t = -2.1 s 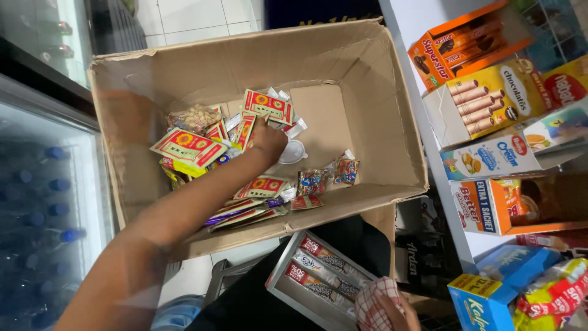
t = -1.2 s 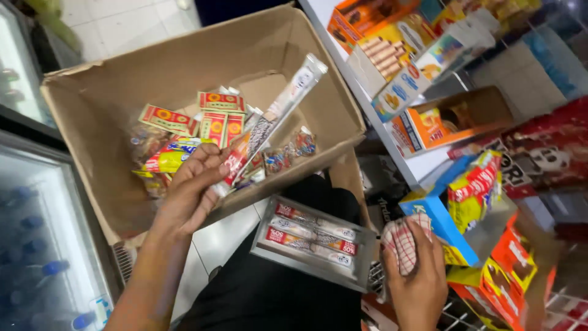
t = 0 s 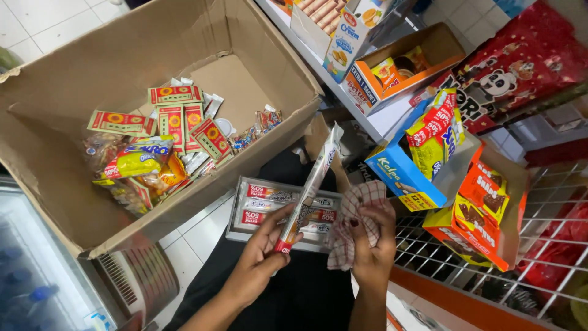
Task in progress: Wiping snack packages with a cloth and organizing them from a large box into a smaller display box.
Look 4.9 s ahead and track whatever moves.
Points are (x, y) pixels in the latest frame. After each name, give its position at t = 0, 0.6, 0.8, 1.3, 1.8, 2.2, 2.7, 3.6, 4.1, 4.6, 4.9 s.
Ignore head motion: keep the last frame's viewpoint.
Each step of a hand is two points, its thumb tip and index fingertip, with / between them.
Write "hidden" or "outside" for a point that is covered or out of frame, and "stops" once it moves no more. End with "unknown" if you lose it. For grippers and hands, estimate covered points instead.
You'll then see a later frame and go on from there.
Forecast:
red and white checkered cloth: (358, 221) (347, 237) (366, 236) (317, 236) (291, 251) (359, 204) (331, 214) (311, 229) (332, 228) (359, 202) (315, 221)
long silver and red snack stick: (310, 190) (308, 191) (303, 189) (318, 201) (307, 204) (316, 221) (306, 212) (298, 199) (309, 198) (317, 215) (299, 206)
left hand: (284, 261)/(290, 206) (283, 257)/(289, 207) (285, 236)/(288, 203) (291, 239)/(302, 214) (278, 241)/(291, 217) (288, 247)/(299, 226) (284, 238)/(296, 217) (273, 223)/(288, 212) (280, 236)/(285, 220) (302, 253)/(299, 226) (277, 230)/(288, 211)
right hand: (354, 224)/(364, 213) (347, 238)/(408, 210) (361, 237)/(405, 219) (307, 241)/(315, 226) (285, 259)/(292, 242) (346, 210)/(368, 194) (312, 230)/(321, 209) (296, 240)/(305, 218) (318, 239)/(336, 217) (338, 212)/(359, 194) (307, 236)/(322, 214)

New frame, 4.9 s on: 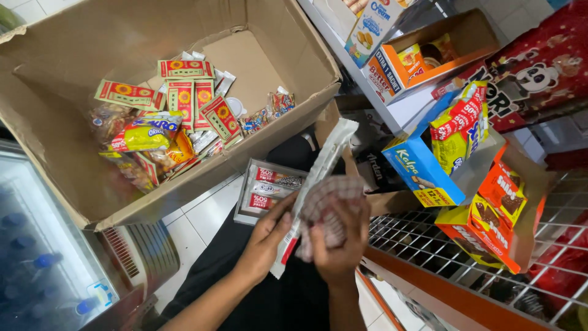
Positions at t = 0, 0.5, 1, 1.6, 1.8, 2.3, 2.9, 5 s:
red and white checkered cloth: (329, 210) (346, 205) (314, 255) (367, 237) (340, 232) (304, 240) (302, 246) hidden
long silver and red snack stick: (312, 193) (312, 204) (304, 179) (306, 187) (305, 187) (306, 186) (310, 190) hidden
left hand: (289, 216)/(300, 197) (293, 221)/(304, 208) (276, 199)/(290, 182) (293, 189)/(303, 183) (294, 189)/(303, 179) (291, 182)/(301, 166) (291, 184)/(300, 176) (214, 142)/(214, 143)
right hand: (319, 224)/(337, 203) (325, 217)/(343, 198) (303, 273)/(309, 251) (353, 246)/(370, 225) (327, 243)/(337, 220) (298, 257)/(295, 224) (296, 264)/(292, 234) unknown

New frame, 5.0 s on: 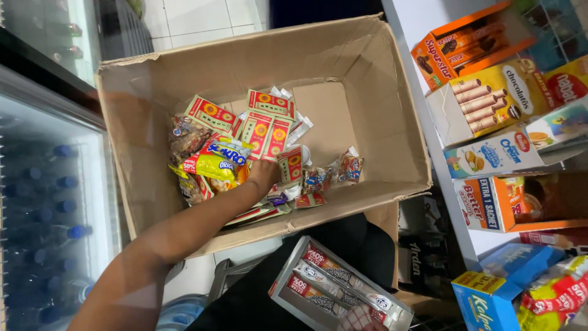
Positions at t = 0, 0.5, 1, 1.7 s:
long silver and red snack stick: hidden (315, 121) (357, 249) (362, 317)
left hand: (272, 175)/(271, 175) (316, 137)/(308, 126) (340, 257)/(357, 239) (360, 309)/(376, 295)

